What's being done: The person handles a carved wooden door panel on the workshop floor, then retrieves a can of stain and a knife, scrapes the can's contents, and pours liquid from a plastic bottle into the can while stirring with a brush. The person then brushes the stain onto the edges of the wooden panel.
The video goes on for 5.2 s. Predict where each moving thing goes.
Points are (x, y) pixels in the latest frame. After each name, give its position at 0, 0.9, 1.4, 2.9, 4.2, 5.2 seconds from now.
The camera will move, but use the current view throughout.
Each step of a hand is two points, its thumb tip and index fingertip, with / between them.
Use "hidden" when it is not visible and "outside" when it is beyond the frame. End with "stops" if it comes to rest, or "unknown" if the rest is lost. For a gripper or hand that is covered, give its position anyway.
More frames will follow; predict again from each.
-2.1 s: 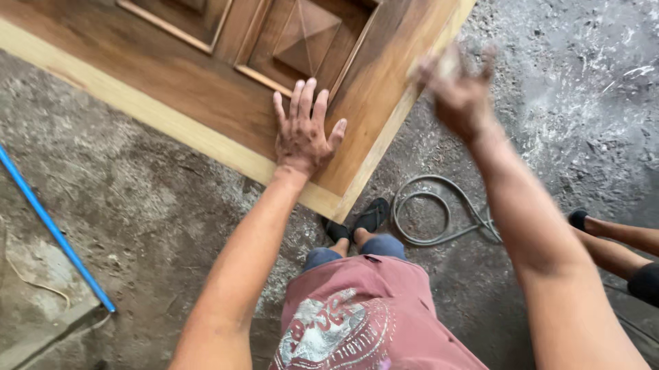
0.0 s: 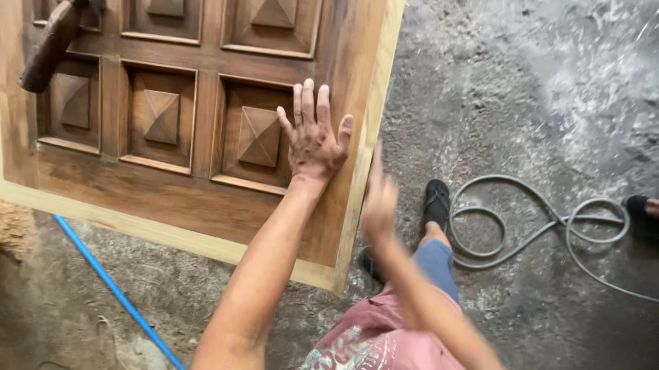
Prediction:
small folded piece of sandpaper: hidden (421, 9) outside outside outside hidden
left hand: (349, 117)/(322, 86) (358, 113)/(333, 87) (361, 115)/(333, 87) (339, 112)/(305, 93) (345, 116)/(306, 88) (339, 123)/(303, 93)
right hand: (377, 143)/(384, 112) (390, 47)/(382, 36) outside outside outside outside

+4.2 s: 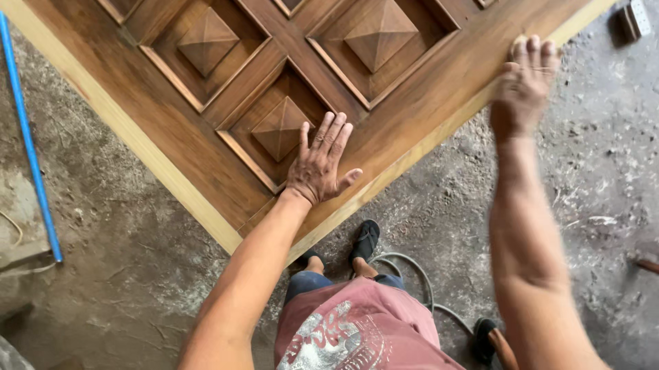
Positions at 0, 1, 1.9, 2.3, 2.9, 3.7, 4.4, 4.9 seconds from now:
small folded piece of sandpaper: (534, 49) hidden hidden hidden hidden (281, 280) (131, 134) (110, 112)
left hand: (359, 170)/(345, 124) (350, 169)/(340, 126) (351, 166)/(341, 124) (359, 157)/(348, 117) (176, 218)/(169, 204) (264, 288)/(275, 269) (147, 127)/(142, 107) (98, 90)/(90, 72)
right hand: (486, 71)/(476, 69) (510, 108)/(494, 87) unknown

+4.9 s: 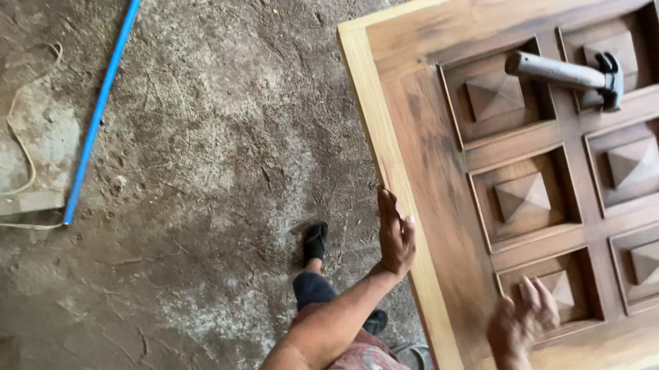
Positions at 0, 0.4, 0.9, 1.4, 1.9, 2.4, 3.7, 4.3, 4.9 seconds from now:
small folded piece of sandpaper: (389, 201) (349, 83) (335, 45) outside (352, 47) (393, 43) outside outside (492, 186)
left hand: (394, 180)/(382, 154) (359, 89)/(346, 70) (359, 52)/(358, 23) (455, 23)/(463, 10) (364, 76)/(379, 75) (408, 66)/(423, 65) outside (447, 35)/(467, 31) (353, 156)/(376, 153)
right hand: (496, 288)/(514, 272) (455, 243)/(480, 220) (451, 246)/(473, 225) (415, 109)/(438, 84) (427, 96)/(453, 78) (424, 94)/(452, 75) (410, 89)/(438, 70) (409, 72)/(437, 59) (412, 358)/outside

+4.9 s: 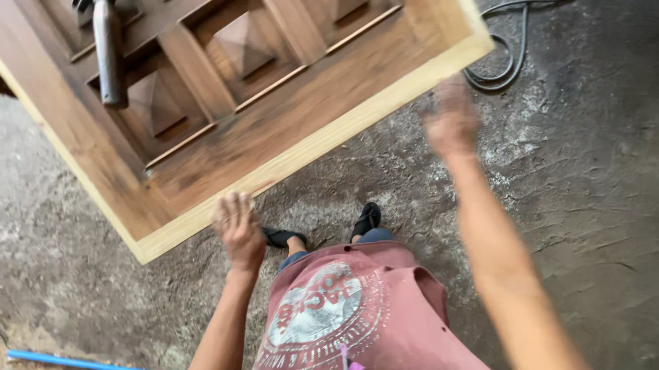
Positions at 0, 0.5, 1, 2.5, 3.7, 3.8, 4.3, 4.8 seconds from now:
small folded piece of sandpaper: (226, 100) (403, 30) (507, 133) outside hidden hidden hidden hidden
left hand: (254, 213)/(245, 193) (389, 51)/(394, 32) (507, 136)/(519, 127) outside outside outside outside outside
right hand: (434, 107)/(450, 70) (496, 193)/(496, 201) (537, 112)/(540, 102) outside outside outside outside outside

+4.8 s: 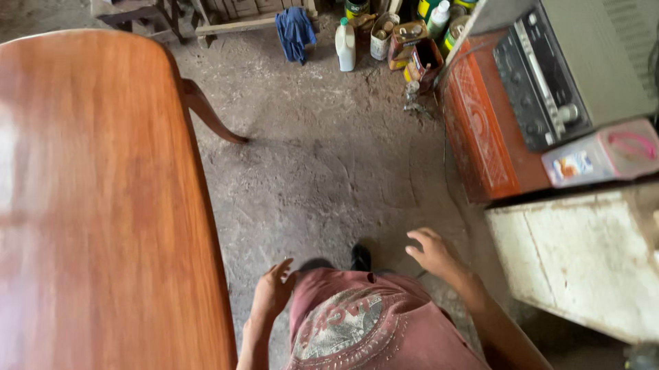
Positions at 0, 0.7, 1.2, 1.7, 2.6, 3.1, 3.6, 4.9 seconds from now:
open green and yellow tin can: hidden outside outside outside (367, 50) (386, 25) (383, 37) (287, 20)
steel knife: hidden hidden hidden hidden hidden (385, 17) hidden outside
yellow sandpaper scrap: hidden hidden hidden hidden (356, 41) (376, 16) hidden (273, 18)
left hand: (296, 274)/(290, 258) (304, 86)/(304, 82) (383, 39)/(384, 36) (388, 48)/(388, 48) (339, 60)/(335, 66) (363, 32)/(364, 33) (357, 46)/(352, 30) (275, 28)/(269, 30)
right hand: (408, 248)/(410, 233) (400, 70)/(405, 67) outside unknown

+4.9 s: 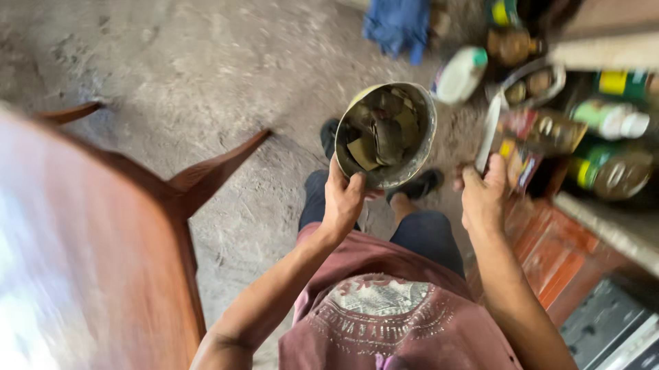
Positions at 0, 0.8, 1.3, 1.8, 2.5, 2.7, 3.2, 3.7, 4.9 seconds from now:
open green and yellow tin can: (385, 136) (150, 4) outside outside outside outside outside outside outside
steel knife: (488, 139) outside outside outside outside outside outside outside outside
yellow sandpaper scrap: (362, 154) hidden hidden hidden outside stops
left hand: (358, 174)/(350, 146) (164, 72)/(119, 53) outside outside outside outside outside outside outside
right hand: (466, 162)/(470, 153) outside outside outside outside outside outside outside outside

